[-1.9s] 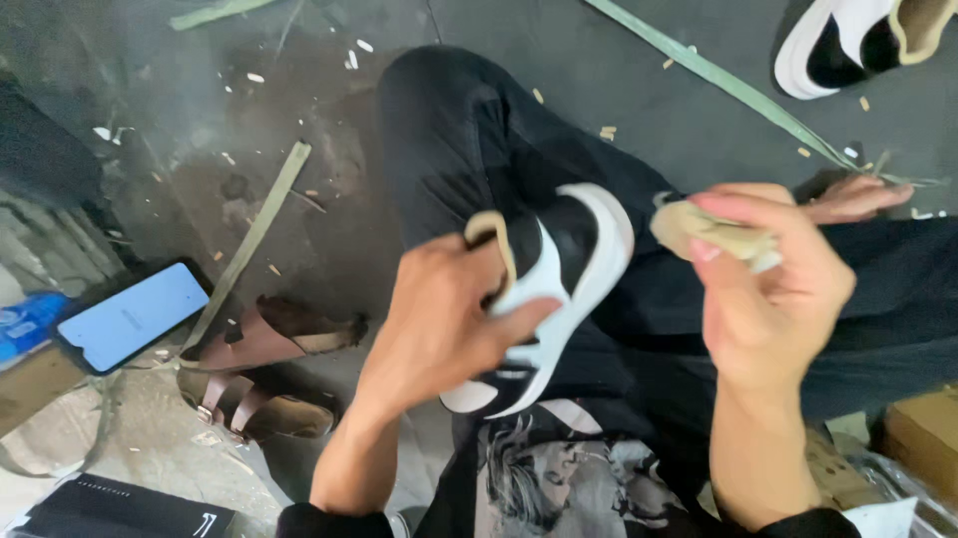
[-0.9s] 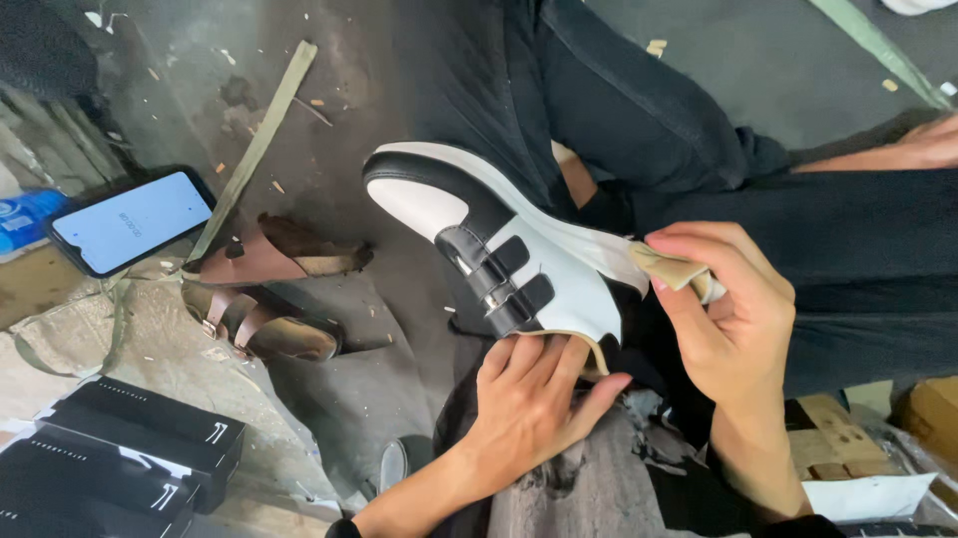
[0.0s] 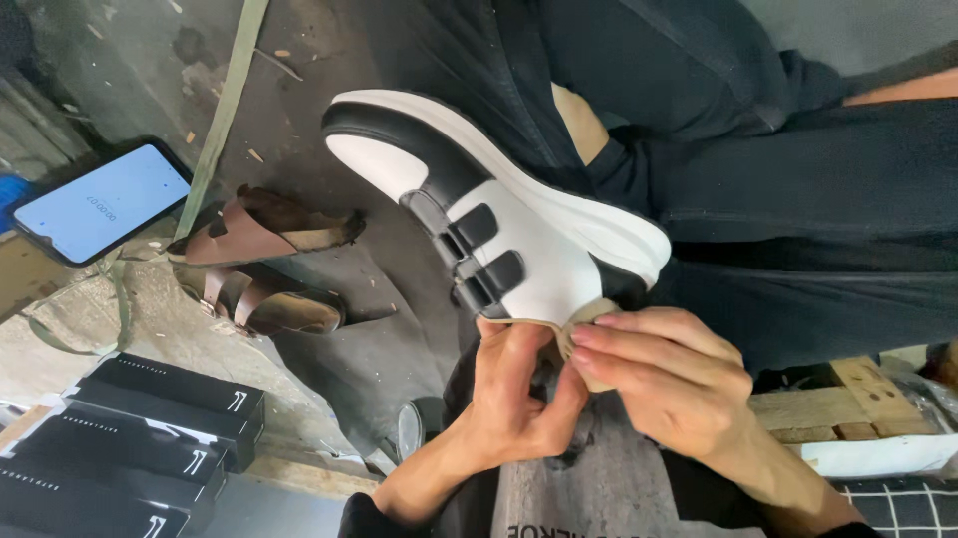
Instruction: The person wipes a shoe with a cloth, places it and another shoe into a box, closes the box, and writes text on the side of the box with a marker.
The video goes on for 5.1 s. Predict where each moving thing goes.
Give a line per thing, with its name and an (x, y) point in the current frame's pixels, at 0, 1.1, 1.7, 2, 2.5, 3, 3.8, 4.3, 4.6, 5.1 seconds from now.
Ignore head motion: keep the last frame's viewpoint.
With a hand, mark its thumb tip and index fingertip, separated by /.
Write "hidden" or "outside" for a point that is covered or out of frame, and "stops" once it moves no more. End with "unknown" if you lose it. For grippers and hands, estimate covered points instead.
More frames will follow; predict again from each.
black and white strap sneaker: (497, 224) (660, 299) (716, 269) (635, 271) (541, 289) (545, 257) (436, 144) (438, 142) (439, 153) (417, 153)
beige wiping cloth: (587, 338) (893, 349) (752, 295) (750, 307) (588, 394) (674, 104) (451, 179) (496, 159) outside (372, 55)
left hand: (569, 356)/(556, 352) (631, 524)/(574, 396) outside/(607, 406) outside/(551, 307) outside/(431, 320) (327, 334)/(366, 321) (337, 101)/(374, 163) (350, 117)/(367, 185) (349, 117)/(369, 185) (283, 140)/(404, 62)
right hand: (601, 358)/(578, 354) (908, 311)/(910, 313) (816, 343)/(750, 308) (819, 315)/(736, 289) (614, 410)/(568, 393) (695, 114)/(666, 87) (474, 196)/(450, 201) (513, 188)/(481, 190) (422, 22)/(398, 47) (402, 112)/(385, 121)

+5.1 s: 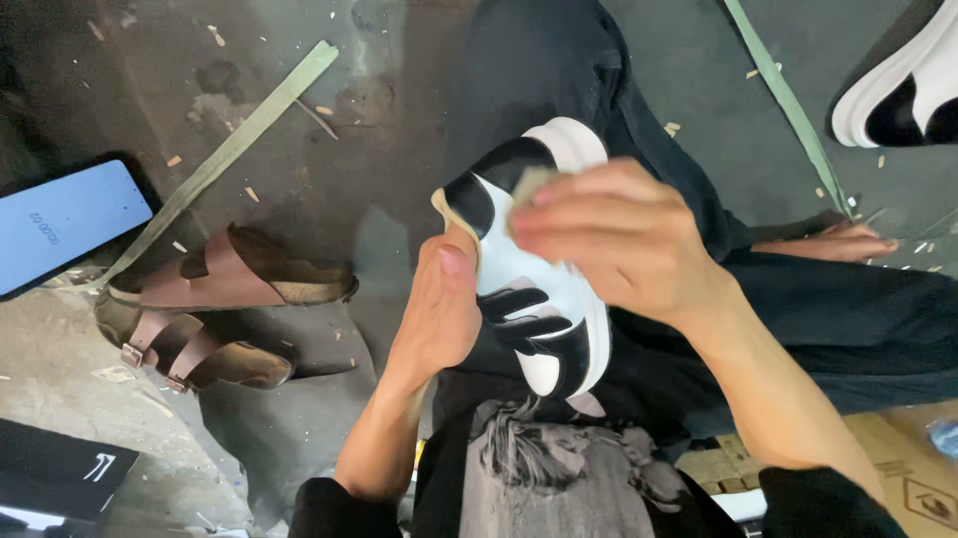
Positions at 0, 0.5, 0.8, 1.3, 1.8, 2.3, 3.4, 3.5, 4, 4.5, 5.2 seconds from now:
black and white strap sneaker: (536, 269) (537, 267) (543, 266) (548, 287) (549, 282) (554, 281) (556, 288) (556, 289) (558, 286) stops
beige wiping cloth: (528, 194) (541, 165) (705, 216) (668, 284) (638, 223) (607, 242) (612, 235) (616, 236) (621, 234) stops
left hand: (454, 252)/(507, 183) (459, 258)/(515, 244) (459, 252)/(515, 207) (465, 266)/(516, 197) (483, 270)/(502, 267) (487, 266)/(501, 272) (103, 273)/(15, 275) (93, 272)/outside (88, 274)/outside (89, 272)/(1, 272) (497, 277)/(490, 236)
right hand: (552, 246)/(519, 241) (573, 188)/(529, 205) (680, 220)/(702, 207) (669, 271)/(663, 264) (638, 206)/(636, 200) (619, 234)/(608, 223) (617, 227)/(618, 210) (621, 228)/(619, 208) (626, 225)/(625, 206) stops

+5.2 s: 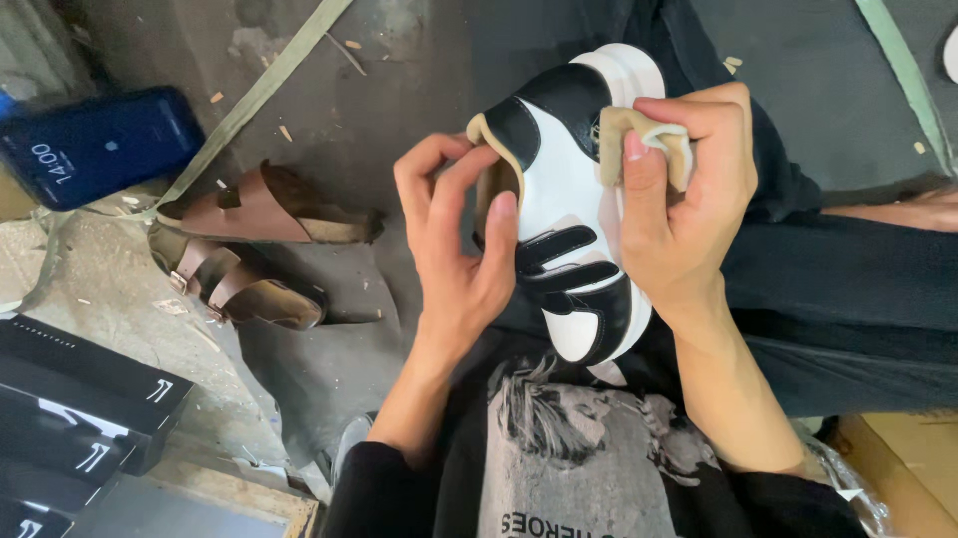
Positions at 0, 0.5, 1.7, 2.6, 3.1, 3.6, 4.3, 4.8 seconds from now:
black and white strap sneaker: (572, 206) (563, 205) (586, 209) (565, 209) (559, 216) (568, 210) (565, 211) (592, 223)
beige wiping cloth: (641, 146) (631, 148) (661, 134) (599, 162) (531, 107) outside (634, 303) (616, 336)
left hand: (498, 196)/(494, 152) (223, 172)/(184, 147) (513, 174)/(509, 156) (504, 186)/(501, 226) (496, 177)/(502, 215) (507, 198)/(511, 235) (500, 211)/(499, 247) (536, 206)/(529, 244)
right hand: (646, 135)/(647, 115) (639, 140)/(633, 112) (668, 120)/(665, 98) (621, 154)/(579, 137) (564, 76)/(520, 69) outside (653, 296)/(623, 300) (631, 338)/(602, 340)

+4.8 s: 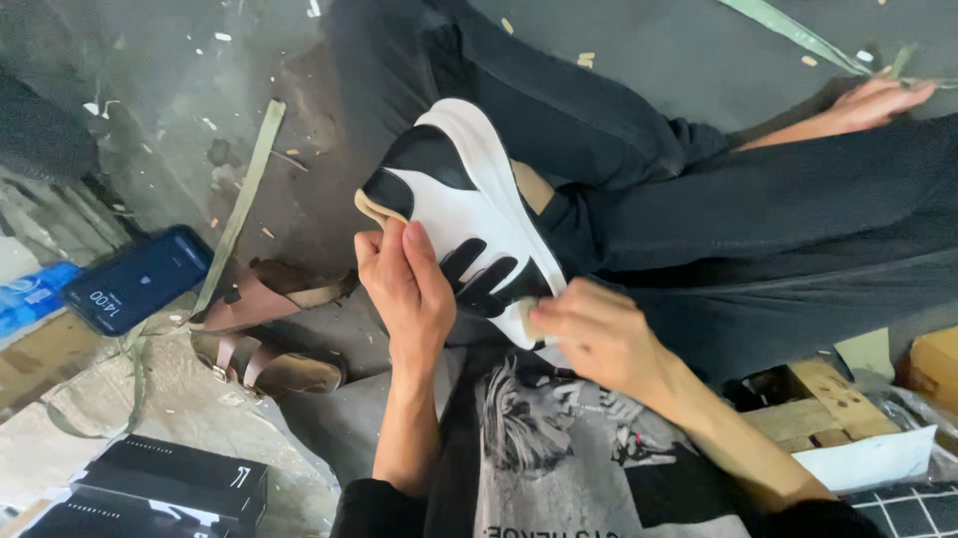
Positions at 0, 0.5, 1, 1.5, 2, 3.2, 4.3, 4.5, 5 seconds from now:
black and white strap sneaker: (467, 227) (468, 226) outside outside outside outside outside stops
beige wiping cloth: (534, 318) (552, 335) outside outside outside outside outside outside outside
left hand: (407, 228)/(424, 260) (397, 227)/(417, 257) outside/(599, 12) outside outside outside (568, 85)/(577, 59) (564, 86)/(571, 59) (593, 93)/(590, 73)
right hand: (550, 317)/(523, 325) (565, 340)/(547, 339) outside outside outside outside outside outside (935, 239)/(942, 252)

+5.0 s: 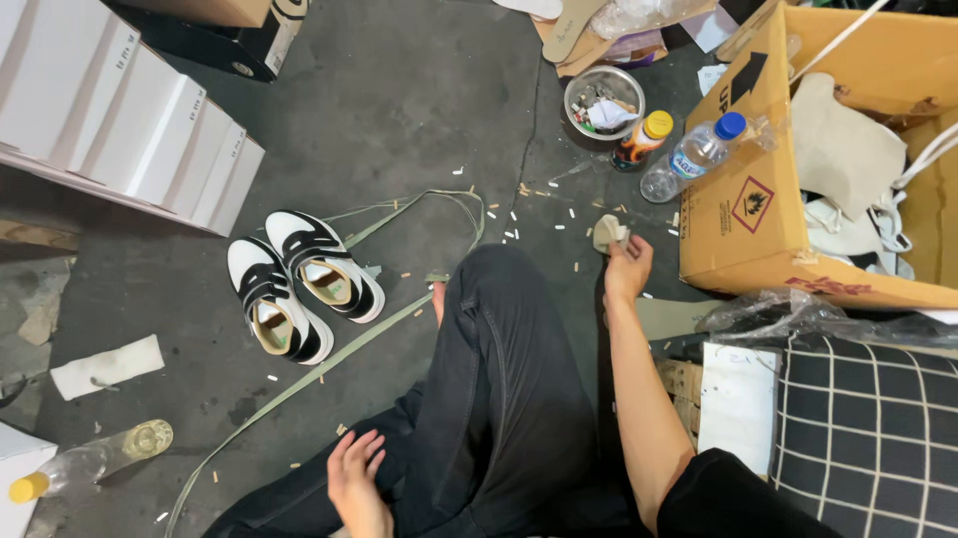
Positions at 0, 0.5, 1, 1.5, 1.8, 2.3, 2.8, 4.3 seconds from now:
black and white strap sneaker: (274, 300) (274, 300) (274, 300) (274, 300) (274, 300) (274, 303) (275, 305) (388, 189)
black and white strap sneaker: (323, 266) (323, 266) (323, 266) (323, 266) (323, 266) (323, 266) (309, 267) (410, 184)
white shoebox with hinged lid: hidden hidden outside outside outside (157, 417) (176, 520) (280, 322)
left hand: (353, 446)/(351, 434) (437, 323)/(433, 319) unknown
right hand: (615, 242)/(632, 236) (509, 40)/(519, 17) outside outside (452, 68)/(461, 71) outside/(315, 453) (283, 325)/(303, 289) (354, 268)/(355, 284)

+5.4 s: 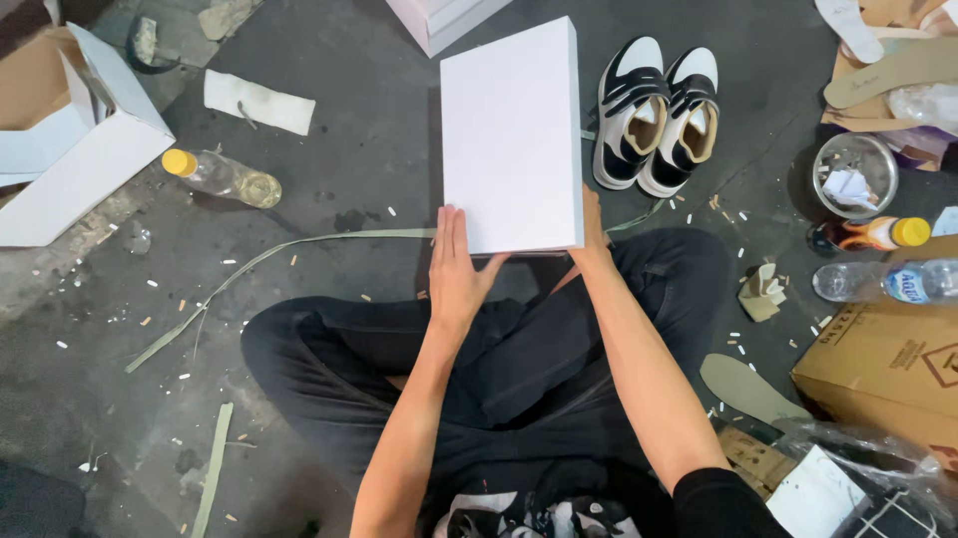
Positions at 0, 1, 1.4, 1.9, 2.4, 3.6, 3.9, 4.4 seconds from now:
black and white strap sneaker: (630, 114) (630, 114) (632, 110) (629, 88) (790, 129) (497, 143) (494, 177) (492, 176)
white shoebox with hinged lid: (512, 138) (448, 160) (446, 161) (447, 150) (442, 156) (447, 149) stops
left hand: (509, 253)/(460, 212) (392, 251)/(403, 228) (433, 259)/(414, 244) (442, 256)/(432, 243) (438, 254)/(430, 238) (450, 255)/(445, 240) (453, 256)/(447, 242) (442, 256)/(441, 245)
right hand: (558, 191)/(554, 182) (567, 165)/(578, 159) (622, 142)/(632, 137) (694, 138)/(686, 131) (677, 223)/(664, 203) (542, 186)/(540, 186) (534, 200)/(531, 195) (519, 232)/(521, 226)

